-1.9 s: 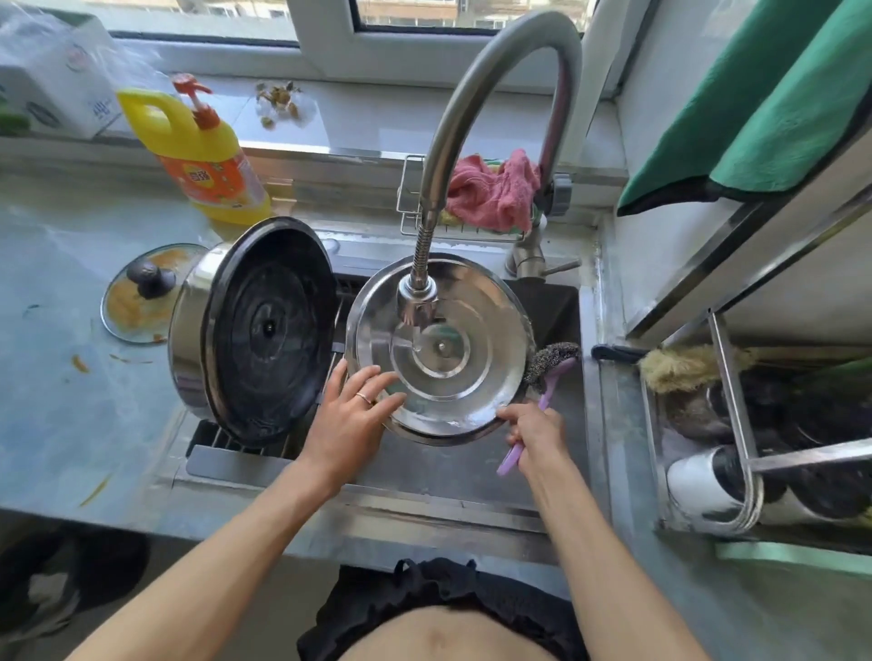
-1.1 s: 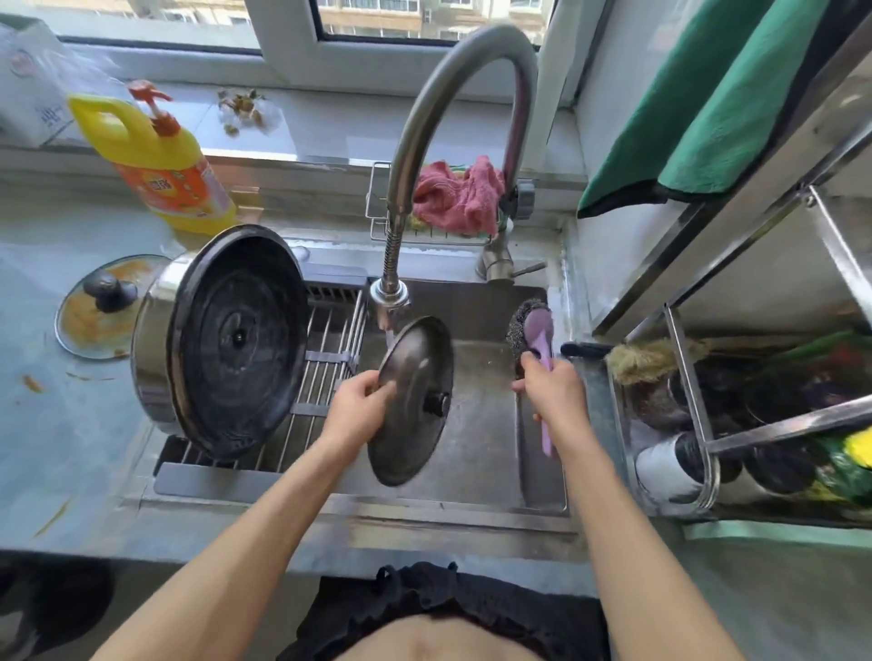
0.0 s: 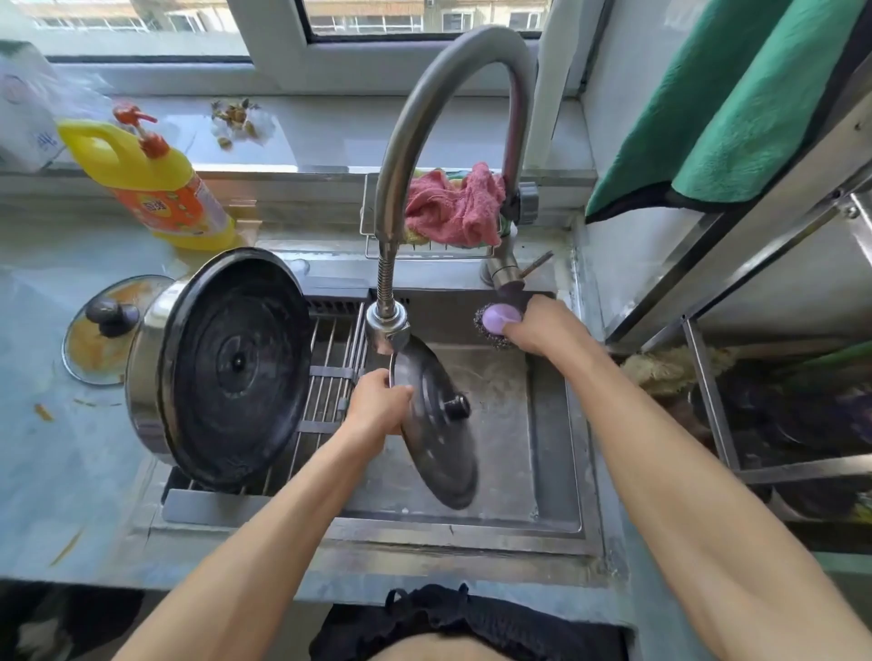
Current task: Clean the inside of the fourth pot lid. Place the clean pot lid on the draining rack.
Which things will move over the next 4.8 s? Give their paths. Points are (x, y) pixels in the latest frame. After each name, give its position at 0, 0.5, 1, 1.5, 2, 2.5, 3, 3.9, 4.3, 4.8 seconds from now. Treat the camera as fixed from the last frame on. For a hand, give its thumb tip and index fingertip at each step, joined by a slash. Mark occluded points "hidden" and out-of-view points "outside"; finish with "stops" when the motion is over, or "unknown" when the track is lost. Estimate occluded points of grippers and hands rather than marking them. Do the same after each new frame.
stainless steel pot lid with black knob: (435, 420) (428, 407) (496, 409) (400, 388) (283, 361) (272, 381) (270, 385) (263, 378) stops
glass pot lid with black knob: (120, 328) (120, 328) (120, 328) (120, 328) (120, 328) (120, 328) (120, 328) (120, 328) (117, 335) outside
purple-handled steel wool scrubber: (507, 322) (536, 419) (562, 378) (350, 395) (279, 267) (259, 291) (250, 289) (144, 214) (74, 220) (119, 201)
left hand: (404, 392)/(402, 396) (382, 415)/(384, 414) (392, 431)/(391, 439) (246, 355)/(262, 339) (179, 321)/(191, 291) (177, 317)/(185, 286) (159, 312)/(182, 282) (122, 290)/(137, 285) (111, 317)/(117, 295) outside
right hand: (500, 319)/(531, 321) (517, 427)/(528, 451) (534, 411)/(543, 426) (383, 436)/(386, 447) (277, 319)/(282, 325) (259, 335)/(258, 339) (248, 332)/(243, 336) (153, 233)/(173, 279) (88, 229)/(110, 259) (111, 218)/(135, 254)

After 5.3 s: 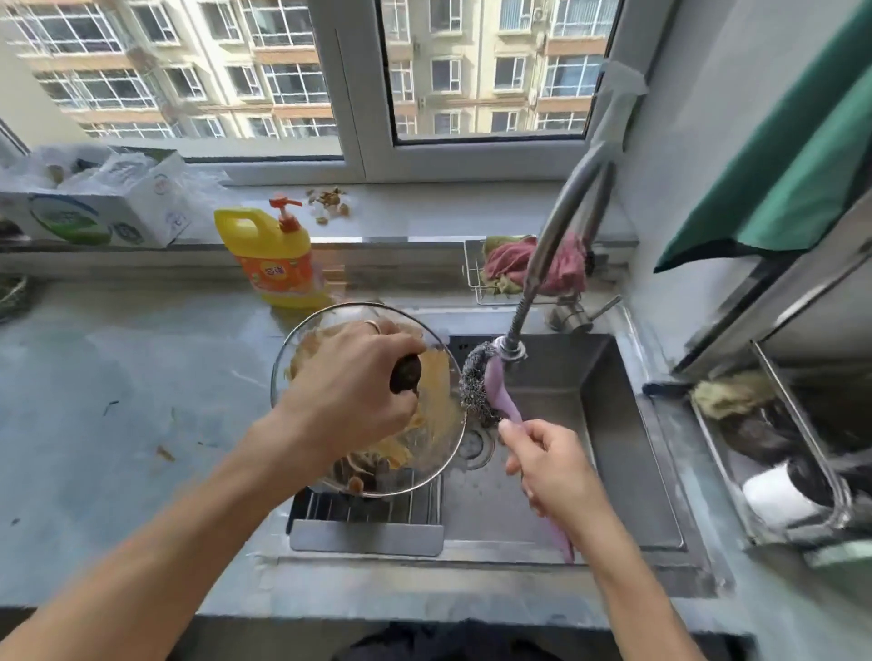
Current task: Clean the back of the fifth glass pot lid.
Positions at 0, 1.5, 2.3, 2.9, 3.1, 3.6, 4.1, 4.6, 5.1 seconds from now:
glass pot lid with black knob: (368, 399) (494, 428) (499, 454) (500, 452) (503, 458) (514, 440) (518, 452) stops
purple-handled steel wool scrubber: (507, 406) (602, 400) (544, 391) (555, 386) (554, 393) (595, 350) (587, 345) stops
left hand: (404, 385)/(426, 339) (464, 422)/(481, 419) (458, 414)/(481, 421) (459, 400)/(469, 422) (460, 405)/(481, 420) (473, 400)/(488, 406) (472, 408)/(494, 416) (468, 411)/(492, 418) (464, 412)/(486, 418)
right hand: (503, 420)/(504, 449) (614, 403)/(615, 407) (557, 401)/(538, 389) (567, 403)/(543, 383) (566, 400)/(549, 395) (611, 335)/(610, 301) (607, 331)/(602, 328) stops

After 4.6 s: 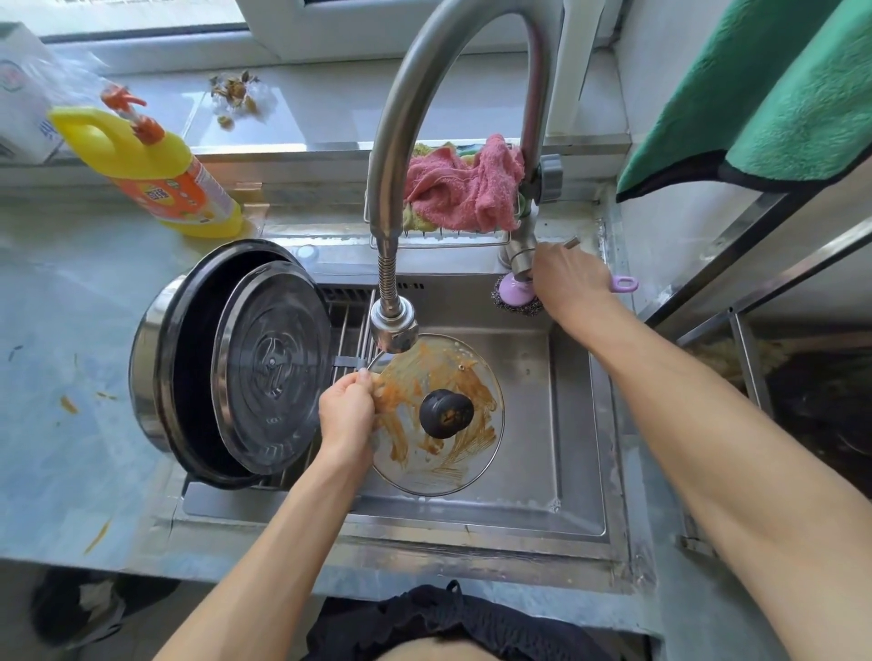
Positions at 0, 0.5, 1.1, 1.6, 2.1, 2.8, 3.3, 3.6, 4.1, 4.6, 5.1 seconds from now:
glass pot lid with black knob: (435, 413) (430, 411) (423, 411) (426, 420) (431, 424) (423, 411) (406, 407) (406, 407) (427, 402) (435, 409) (484, 415)
purple-handled steel wool scrubber: (526, 289) (524, 290) (520, 292) (507, 371) (480, 370) (479, 417) (482, 391) (467, 399) (511, 427) (506, 435) (597, 407)
left hand: (363, 374)/(389, 384) (356, 375)/(378, 385) (351, 376)/(371, 385) (359, 376)/(379, 394) (362, 374)/(383, 394) (359, 383)/(378, 400) (343, 401)/(356, 407) (349, 400)/(361, 405) (364, 412)/(379, 407) (382, 425)/(390, 418) (449, 419)/(455, 427)
right hand: (555, 269)/(550, 263) (553, 272)/(552, 264) (530, 279)/(548, 257) (517, 378)/(501, 373) (500, 381)/(483, 367) (497, 420)/(482, 414) (503, 404)/(493, 407) (496, 409)/(488, 417) (536, 435)/(519, 425) (524, 449)/(507, 437) (574, 384)/(567, 419)

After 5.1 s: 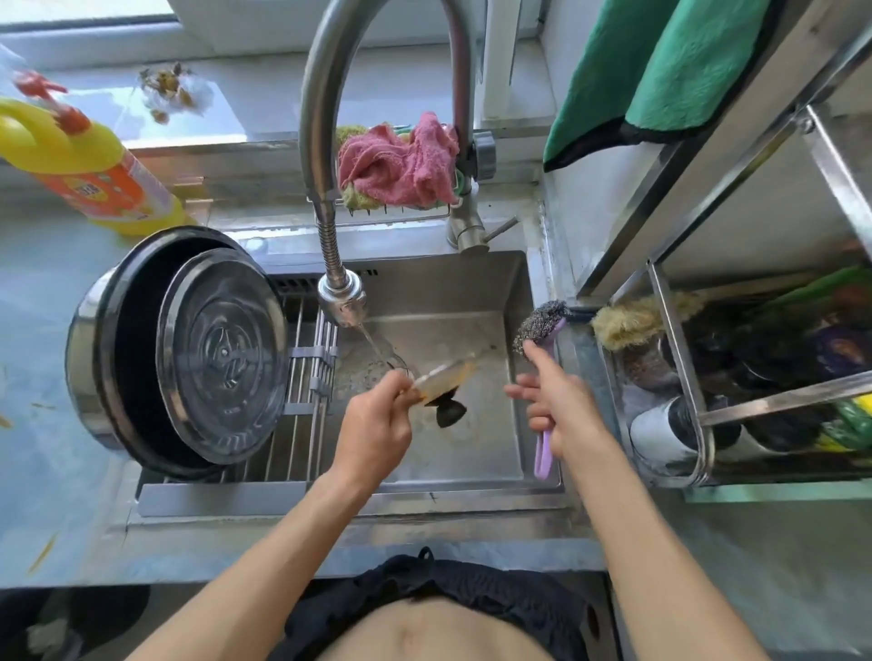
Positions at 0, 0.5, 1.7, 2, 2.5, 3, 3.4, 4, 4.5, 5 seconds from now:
glass pot lid with black knob: (439, 382) (435, 358) (397, 376) (402, 370) (395, 369) (397, 371) (408, 374) (404, 382) (386, 373) (377, 366)
purple-handled steel wool scrubber: (544, 365) (524, 367) (426, 403) (457, 379) (432, 384) (429, 384) (423, 382) (429, 379) (393, 407) (394, 406)
left hand: (406, 389)/(412, 395) (376, 389)/(355, 366) (356, 408)/(353, 359) (364, 405)/(358, 357) (356, 406)/(349, 355) (359, 408)/(355, 356) (365, 412)/(361, 361) (363, 416)/(359, 367) (347, 415)/(336, 366) (339, 413)/(325, 366)
right hand: (521, 346)/(518, 381) (481, 387)/(485, 384) (473, 412)/(449, 398) (484, 406)/(452, 380) (475, 409)/(438, 370) (468, 411)/(431, 375) (465, 404)/(425, 367) (468, 407)/(429, 366) (440, 430)/(393, 388) (451, 431)/(399, 386)

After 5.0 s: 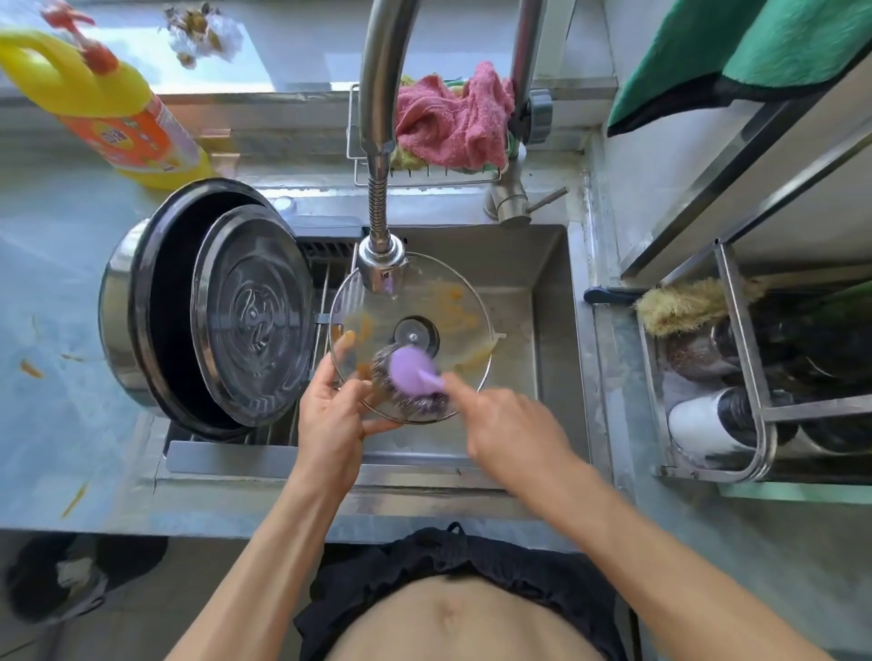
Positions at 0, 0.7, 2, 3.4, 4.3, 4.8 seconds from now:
glass pot lid with black knob: (413, 338) (424, 355) (424, 357) (426, 338) (443, 361) (408, 338)
purple-handled steel wool scrubber: (431, 380) (442, 354) (458, 319) (429, 335) (425, 319) (470, 350)
left hand: (373, 384)/(359, 335) (380, 389)/(375, 341) (376, 380)/(378, 336) (388, 367)/(378, 324) (394, 388)/(399, 347) (370, 369)/(361, 325)
right hand: (489, 410)/(436, 361) (489, 384)/(450, 339) (484, 346)/(457, 315) (450, 357)/(421, 330) (459, 351)/(427, 313) (504, 373)/(475, 341)

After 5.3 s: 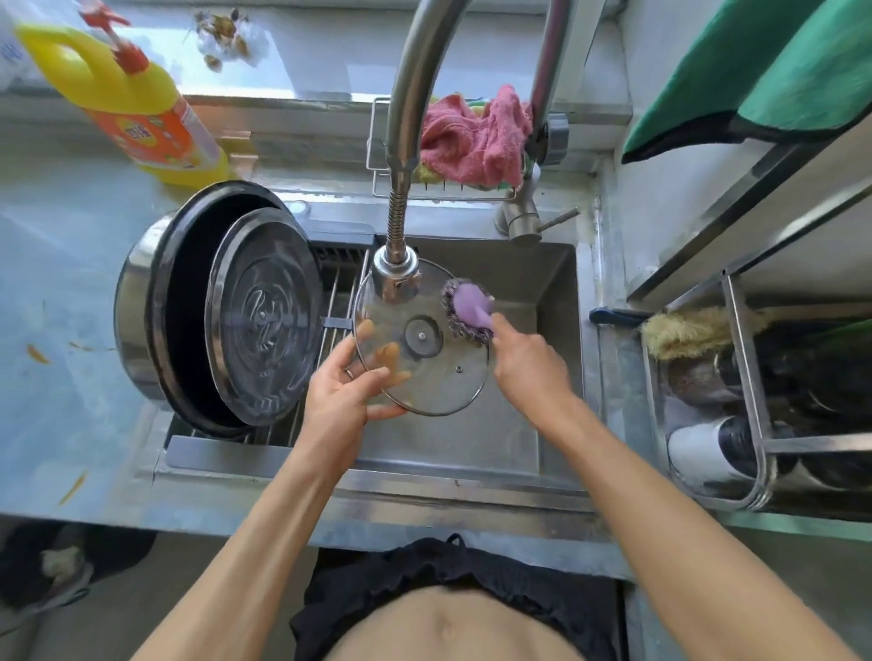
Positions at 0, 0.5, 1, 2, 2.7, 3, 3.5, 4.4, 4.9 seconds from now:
glass pot lid with black knob: (422, 337) (465, 374) (460, 353) (424, 332) (452, 374) (448, 380) (397, 355) (406, 360) (395, 336)
purple-handled steel wool scrubber: (481, 316) (543, 361) (546, 357) (454, 370) (447, 308) (451, 334) (482, 354) (439, 315) (440, 371)
left hand: (383, 372)/(374, 325) (405, 393)/(454, 372) (407, 330)/(413, 312) (400, 339)/(407, 320) (414, 353)/(425, 345) (407, 363)/(422, 358) (322, 342)/(341, 345) (351, 326)/(364, 336) (361, 349)/(361, 341)
right hand: (506, 341)/(488, 318) (519, 354)/(516, 360) (512, 373)/(516, 360) (478, 390)/(464, 384) (490, 335)/(466, 313) (491, 357)/(473, 330) (512, 371)/(502, 368) (468, 334)/(459, 325) (475, 383)/(462, 370)

